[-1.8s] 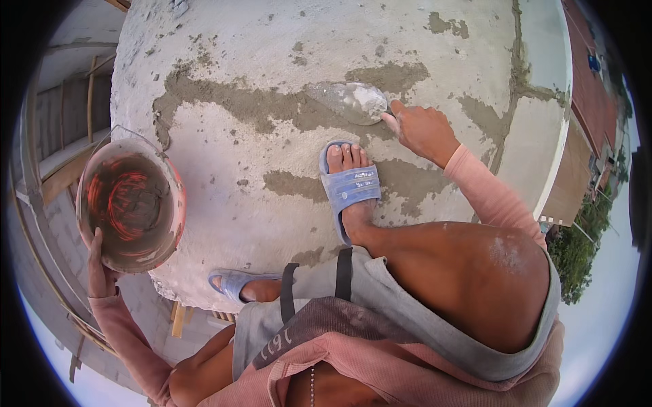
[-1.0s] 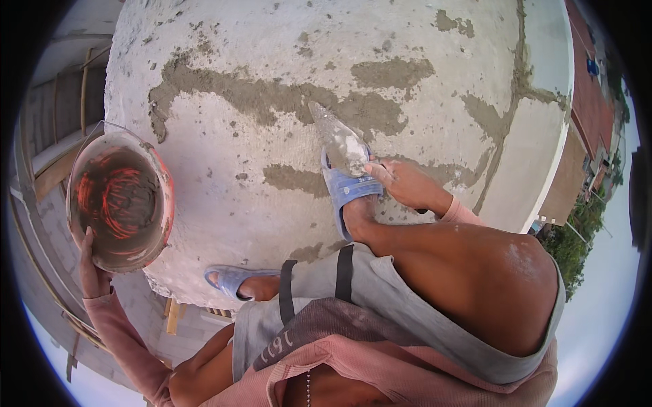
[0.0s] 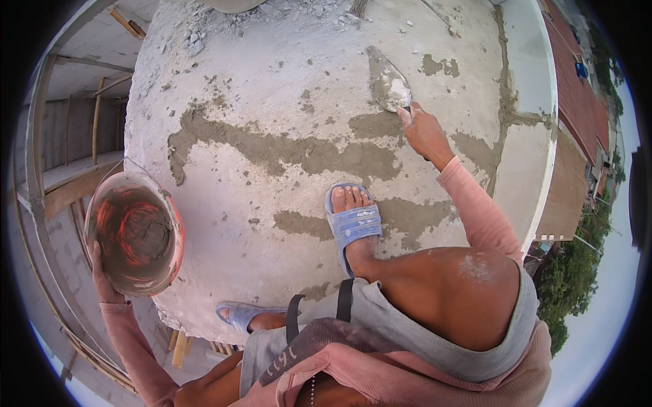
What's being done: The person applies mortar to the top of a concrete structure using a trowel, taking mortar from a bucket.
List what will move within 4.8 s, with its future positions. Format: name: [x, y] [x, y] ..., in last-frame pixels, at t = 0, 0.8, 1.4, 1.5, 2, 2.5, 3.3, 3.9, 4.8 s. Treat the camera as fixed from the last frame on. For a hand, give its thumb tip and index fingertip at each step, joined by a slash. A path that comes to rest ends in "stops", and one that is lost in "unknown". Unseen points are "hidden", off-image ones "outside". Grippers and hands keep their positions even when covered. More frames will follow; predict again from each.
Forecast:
orange mortar bucket: [134, 233] [111, 321] [193, 338] [191, 334] [185, 328] [184, 317] [186, 321] [183, 329] [190, 326]
trowel with orange handle: [392, 86] [249, 125] [200, 171] [194, 150] [204, 279] [218, 326] [301, 192] [314, 220] [220, 252]
left hand: [96, 246]/[98, 225] [88, 351]/[81, 339] [175, 366]/[171, 357] [173, 361]/[169, 351] [170, 342]/[163, 331] [164, 330]/[157, 317] [166, 352]/[157, 340] [169, 353]/[160, 342] [180, 360]/[171, 352]
right hand: [400, 110]/[409, 114] [293, 136]/[292, 129] [239, 181]/[239, 166] [223, 162]/[227, 143] [223, 252]/[207, 251] [231, 299]/[221, 296] [337, 194]/[340, 180] [332, 201]/[361, 197] [233, 249]/[259, 235]

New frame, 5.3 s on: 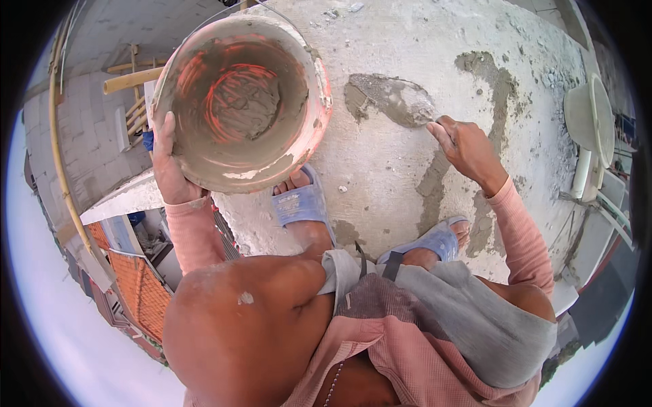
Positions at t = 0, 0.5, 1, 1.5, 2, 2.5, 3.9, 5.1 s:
orange mortar bucket: [242, 104] [242, 102] [238, 101] [250, 64] [535, 116] [538, 155] [565, 233] [554, 220]
trowel with orange handle: [404, 104] [376, 153] [475, 137] [488, 173] [522, 201] [516, 213] [542, 259] [553, 227]
left hand: [169, 116]/[171, 93] [167, 112]/[169, 86] [166, 112]/[168, 89] [170, 67]/[188, 55] [579, 79]/[552, 45] [578, 142]/[559, 109] [582, 230]/[580, 221] [573, 190]/[550, 181]
right hand: [431, 129]/[442, 131] [406, 168]/[415, 188] [484, 169]/[482, 176] [477, 205]/[463, 206] [502, 218]/[493, 215] [498, 233]/[493, 228] [523, 291]/[518, 289] [552, 264]/[541, 261]

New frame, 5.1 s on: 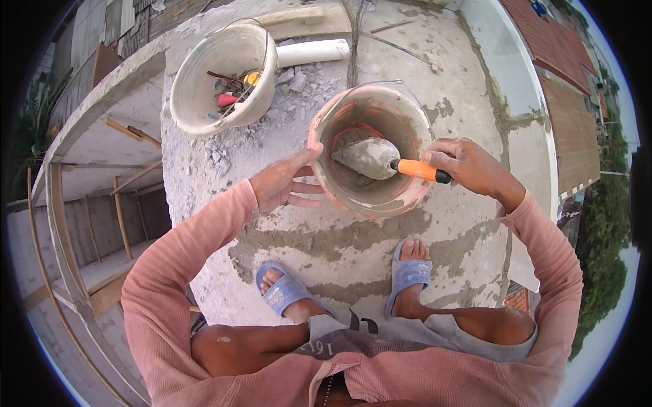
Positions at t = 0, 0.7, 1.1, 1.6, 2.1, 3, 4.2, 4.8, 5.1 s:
trowel with orange handle: [379, 160] [377, 157] [378, 159] [370, 137] [380, 141] [381, 148] [383, 169] [387, 164] [391, 135]
left hand: [320, 146]/[327, 159] [340, 102]/[345, 105] [319, 143]/[323, 142] [306, 156]/[312, 157] [332, 162]/[328, 144] [329, 168]/[324, 148] [332, 161]/[320, 140] [326, 147]/[316, 126] [327, 130]/[328, 113]
right hand: [429, 159]/[429, 164] [414, 168]/[421, 153] [413, 170]/[417, 151] [416, 149]/[410, 133] [420, 156]/[423, 145] [418, 165]/[422, 153] [416, 189]/[421, 177] [423, 192]/[423, 176] [433, 180]/[428, 150]

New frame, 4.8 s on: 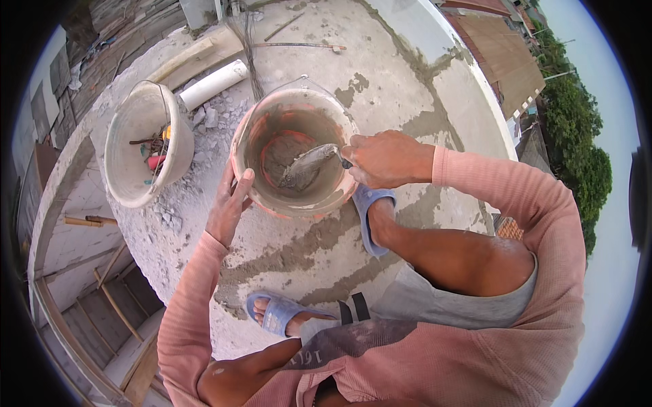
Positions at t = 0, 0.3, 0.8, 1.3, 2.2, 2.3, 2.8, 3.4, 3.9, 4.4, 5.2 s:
orange mortar bucket: [295, 153] [294, 147] [278, 136] [269, 142] [279, 140] stops
trowel with orange handle: [315, 161] [307, 132] [290, 152] [291, 162] [296, 159] stops
left hand: [250, 170]/[238, 153] [242, 155]/[242, 136] [243, 156]/[229, 134] [233, 184]/[231, 166] outside outside [599, 264]/[523, 190] [499, 147]/[424, 65] [499, 169]/[440, 67] [486, 170]/[430, 63] [453, 153]/[428, 80]
right hand: [360, 173]/[355, 157] [365, 157]/[349, 131] [340, 173]/[333, 155] [337, 146]/[340, 133] [524, 355]/[525, 295] [516, 342]/[510, 286] [511, 256]/[481, 262] [542, 211]/[518, 218] [493, 236]/[481, 246] [468, 234]/[457, 241] [511, 191]/[490, 203]

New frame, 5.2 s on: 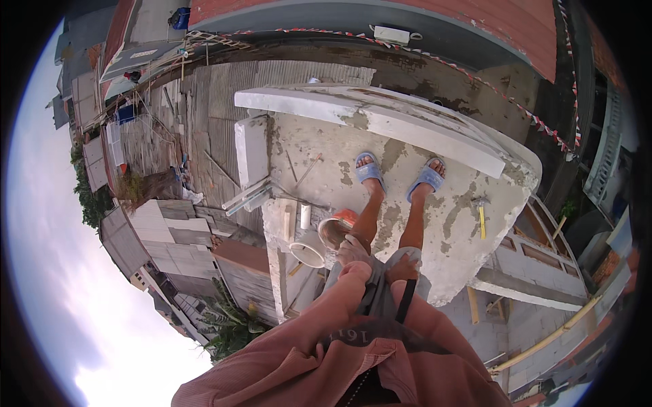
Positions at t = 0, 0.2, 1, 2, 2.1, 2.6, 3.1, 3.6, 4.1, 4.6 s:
trowel with orange handle: [351, 227] [351, 227] [351, 227] [351, 227] [351, 227] [351, 227] [352, 229] [350, 221] [337, 211] [344, 220]
left hand: [363, 251]/[343, 236] [369, 251]/[352, 235] [396, 253]/[374, 247] [387, 279]/[390, 275] [391, 279]/[395, 274] [371, 289]/[390, 286] [400, 269]/[399, 273] [356, 251]/[356, 252] [355, 234]/[349, 232] [351, 239]/[344, 236]
right hand: [380, 261]/[393, 250] [369, 257]/[383, 243] [429, 258]/[448, 232] [401, 244]/[412, 227] [385, 237]/[392, 222] [351, 240]/[358, 233] [352, 232]/[354, 224] [351, 230]/[352, 214] [348, 220]/[346, 211] [350, 229]/[352, 216]

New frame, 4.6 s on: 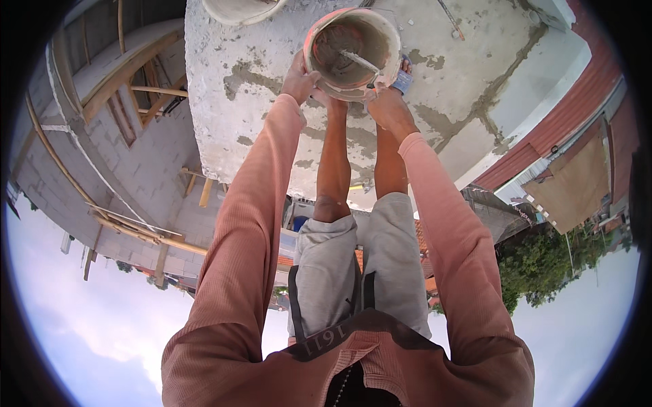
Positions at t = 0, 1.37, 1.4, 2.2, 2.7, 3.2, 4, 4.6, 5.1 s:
orange mortar bucket: [352, 55] [401, 21] [396, 21] [449, 28] [502, 3] hidden [566, 19] [570, 21] [561, 29]
trowel with orange handle: [364, 64] [395, 51] [395, 51] [440, 28] [491, 5] outside [551, 44] [547, 49] [542, 45]
left hand: [321, 73]/[311, 48] [319, 67]/[303, 20] [317, 67]/[303, 22] [353, 75]/[330, 25] [392, 51]/outside outside [523, 51]/[488, 6] [538, 54]/[498, 10] [532, 70]/[499, 28]
right hand: [367, 92]/[380, 84] [429, 107]/[433, 78] [431, 112]/[434, 83] [457, 103]/[459, 73] [491, 76]/[496, 57] [511, 58]/[510, 42] [565, 95]/[556, 86] [563, 104]/[551, 91] [558, 105]/[548, 89]

